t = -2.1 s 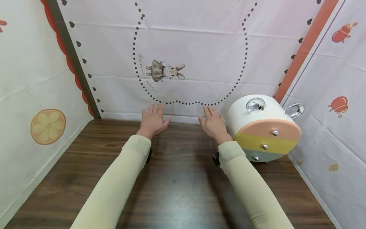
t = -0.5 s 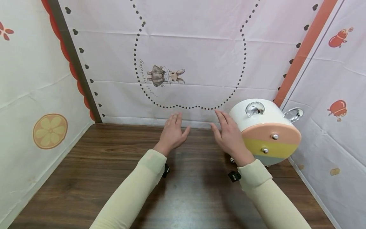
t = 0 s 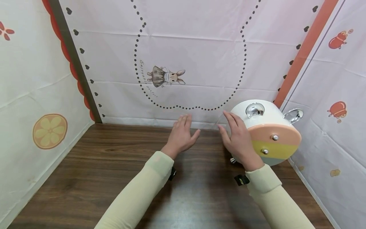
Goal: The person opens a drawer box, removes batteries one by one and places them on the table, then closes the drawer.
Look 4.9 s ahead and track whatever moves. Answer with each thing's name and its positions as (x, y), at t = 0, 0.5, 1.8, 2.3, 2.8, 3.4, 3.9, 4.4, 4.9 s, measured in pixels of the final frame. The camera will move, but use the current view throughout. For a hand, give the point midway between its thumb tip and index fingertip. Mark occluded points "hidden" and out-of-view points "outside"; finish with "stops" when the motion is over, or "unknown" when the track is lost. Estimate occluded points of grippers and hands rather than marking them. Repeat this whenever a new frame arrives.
round white drawer box with silver ears: (265, 133) (265, 133) (265, 133) (265, 133) (260, 133) (261, 133) (261, 133) (261, 132) (256, 132)
peach drawer with silver knob: (272, 134) (272, 134) (272, 134) (272, 134) (266, 133) (267, 133) (267, 133) (267, 133) (262, 133)
left hand: (193, 122) (202, 123) (224, 125) (229, 129) (234, 130) (242, 127) (245, 126) unknown
right hand: (220, 119) (231, 120) (268, 121) (279, 123) (288, 127) (291, 131) (293, 134) (292, 134) (287, 134)

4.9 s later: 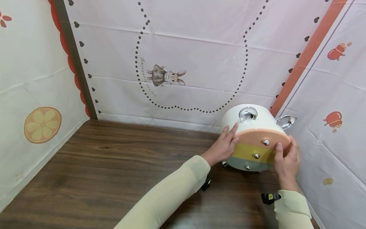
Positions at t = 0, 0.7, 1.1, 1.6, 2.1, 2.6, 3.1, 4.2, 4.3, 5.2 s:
round white drawer box with silver ears: (255, 137) (243, 135) (234, 132) (220, 130) (206, 127) (196, 125) (188, 123) stops
peach drawer with silver knob: (262, 138) (249, 135) (239, 133) (224, 129) (208, 126) (197, 124) (189, 122) stops
left hand: (236, 130) (221, 129) (211, 128) (196, 125) (180, 123) (168, 123) (160, 123) (158, 126) stops
right hand: (285, 140) (270, 138) (259, 136) (244, 133) (228, 130) (217, 128) (210, 127) (209, 127) (209, 127) (189, 126)

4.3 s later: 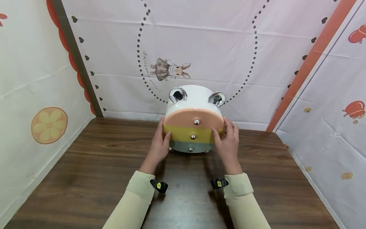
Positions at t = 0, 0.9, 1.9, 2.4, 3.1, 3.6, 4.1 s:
peach drawer with silver knob: (195, 118) (195, 118) (193, 117) (194, 123) (194, 132) (195, 136) (195, 137)
right hand: (217, 123) (196, 123) (191, 122) (190, 128) (190, 141) (190, 146) (189, 150)

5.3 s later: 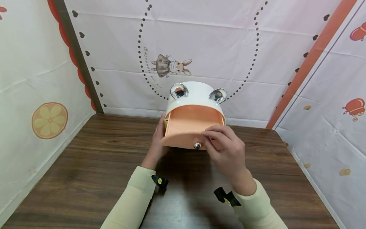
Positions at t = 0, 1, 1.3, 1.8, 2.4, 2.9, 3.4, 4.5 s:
right hand: (200, 136) (209, 125) (206, 130) (206, 136) (209, 139) (209, 138) (203, 136) (217, 118)

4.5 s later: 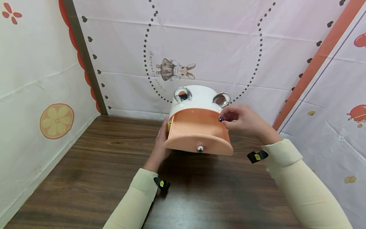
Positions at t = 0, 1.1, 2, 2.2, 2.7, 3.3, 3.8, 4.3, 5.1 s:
dark blue battery: (221, 119) (234, 120) (234, 127) (234, 128) (233, 133) (232, 139) hidden hidden hidden
right hand: (220, 121) (231, 121) (232, 129) (232, 131) (230, 136) (228, 140) (227, 144) (228, 148) (228, 151)

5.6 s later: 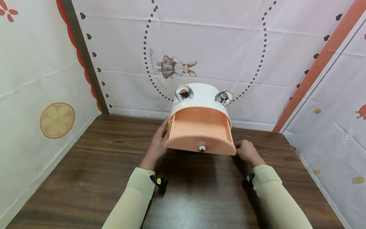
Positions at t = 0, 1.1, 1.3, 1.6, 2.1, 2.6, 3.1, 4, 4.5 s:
right hand: (230, 150) (231, 143) (231, 141) (232, 137) (235, 133) (233, 129) (229, 127) (219, 130) (213, 135)

